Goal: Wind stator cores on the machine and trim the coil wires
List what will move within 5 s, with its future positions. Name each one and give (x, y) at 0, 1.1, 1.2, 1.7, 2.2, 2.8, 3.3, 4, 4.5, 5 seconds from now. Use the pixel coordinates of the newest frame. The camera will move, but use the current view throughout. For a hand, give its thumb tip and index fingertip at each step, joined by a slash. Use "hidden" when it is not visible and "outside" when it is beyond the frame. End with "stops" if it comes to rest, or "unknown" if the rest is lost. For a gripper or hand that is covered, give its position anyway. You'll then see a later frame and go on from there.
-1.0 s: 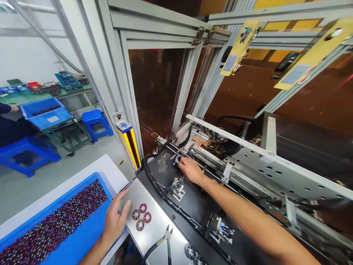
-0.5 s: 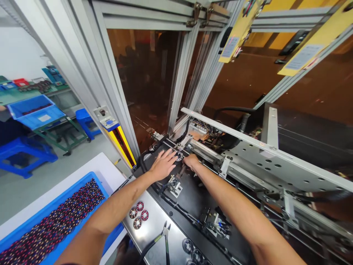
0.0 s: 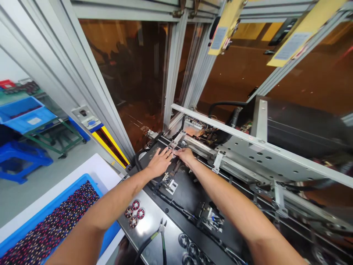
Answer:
left hand: (170, 161)/(173, 154) (204, 195)/(210, 184) (206, 193)/(211, 184) (203, 189)/(209, 178) (200, 191)/(211, 180) (253, 233)/(253, 217) (256, 233)/(264, 217) (283, 248)/(284, 231) outside outside
right hand: (173, 144)/(174, 144) (208, 176)/(210, 173) (208, 174)/(210, 171) (208, 168)/(209, 169) (249, 200)/(251, 204) (260, 213)/(259, 210) (257, 189)/(257, 186) (330, 255)/(333, 260) (339, 261)/(340, 257) (346, 251)/(347, 250)

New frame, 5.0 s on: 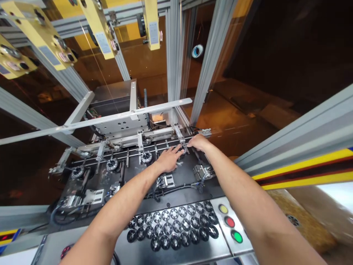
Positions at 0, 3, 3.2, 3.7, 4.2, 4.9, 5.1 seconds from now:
left hand: (175, 166)/(184, 151) outside outside outside outside unknown

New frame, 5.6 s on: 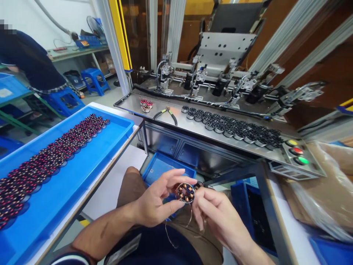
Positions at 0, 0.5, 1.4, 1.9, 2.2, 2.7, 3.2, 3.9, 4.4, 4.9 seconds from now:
copper-wound stator core: (185, 193) (182, 193) (185, 188) (185, 185) (182, 189) (181, 194) (181, 193) (183, 199) (180, 193) (181, 197)
left hand: (184, 205)/(184, 170) (185, 206)/(180, 171) (186, 199)/(184, 171) (188, 198)/(190, 176) (191, 207)/(189, 181) (184, 197)/(189, 183) (185, 196)/(189, 182) (186, 203)/(194, 189) (183, 200)/(187, 184) (182, 201)/(190, 186)
right hand: (202, 196)/(198, 211) (199, 215)/(203, 219) (180, 212)/(183, 226) (195, 198)/(199, 197) (189, 197)/(190, 206) (187, 196)/(189, 199) (190, 192)/(190, 200) (197, 199)/(193, 197) (198, 196)/(196, 190) (196, 196)/(196, 207)

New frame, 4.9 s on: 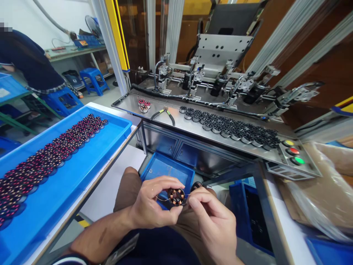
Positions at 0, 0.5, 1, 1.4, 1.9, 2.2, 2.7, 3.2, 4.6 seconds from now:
copper-wound stator core: (176, 197) (175, 195) (180, 205) (180, 201) (182, 199) (183, 196) (184, 190) (184, 196) (184, 199)
left hand: (177, 201)/(185, 186) (176, 205)/(183, 187) (183, 220)/(189, 196) (188, 220)/(191, 197) (189, 210)/(184, 187) (190, 217)/(187, 179) (179, 198)/(191, 182) (179, 212)/(181, 180) (188, 212)/(186, 188)
right hand: (191, 196)/(191, 207) (189, 201)/(184, 205) (189, 217)/(186, 197) (188, 209)/(183, 215) (193, 202)/(189, 203) (195, 200)/(189, 203) (198, 195)/(192, 201) (197, 197)/(192, 204) (190, 193)/(188, 207)

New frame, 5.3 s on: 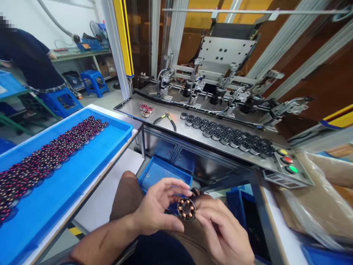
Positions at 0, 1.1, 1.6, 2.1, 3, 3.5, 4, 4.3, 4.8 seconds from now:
copper-wound stator core: (186, 208) (186, 199) (181, 199) (180, 204) (185, 203) (183, 194) (189, 202) (185, 200) (184, 205)
left hand: (183, 227)/(186, 195) (180, 217)/(177, 189) (172, 216)/(183, 194) (175, 203)/(190, 211) (187, 222)/(184, 192) (183, 212)/(178, 192) (192, 226)/(189, 187) (191, 215)/(189, 190) (187, 219)/(190, 196)
right hand: (200, 210)/(194, 215) (201, 203)/(193, 204) unknown

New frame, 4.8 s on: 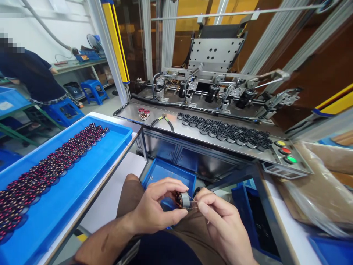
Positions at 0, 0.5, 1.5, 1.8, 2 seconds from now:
copper-wound stator core: (183, 199) (173, 210) (145, 182) (164, 181) (168, 183)
green and black wire cutters: (163, 120) (163, 120) (192, 155) (185, 197) (182, 220)
left hand: (186, 212)/(188, 190) (170, 214)/(183, 201) (148, 190)/(147, 175) (167, 188)/(167, 174) (171, 190)/(171, 175)
right hand: (202, 201)/(201, 214) (180, 202)/(190, 214) (196, 157)/(193, 154) unknown

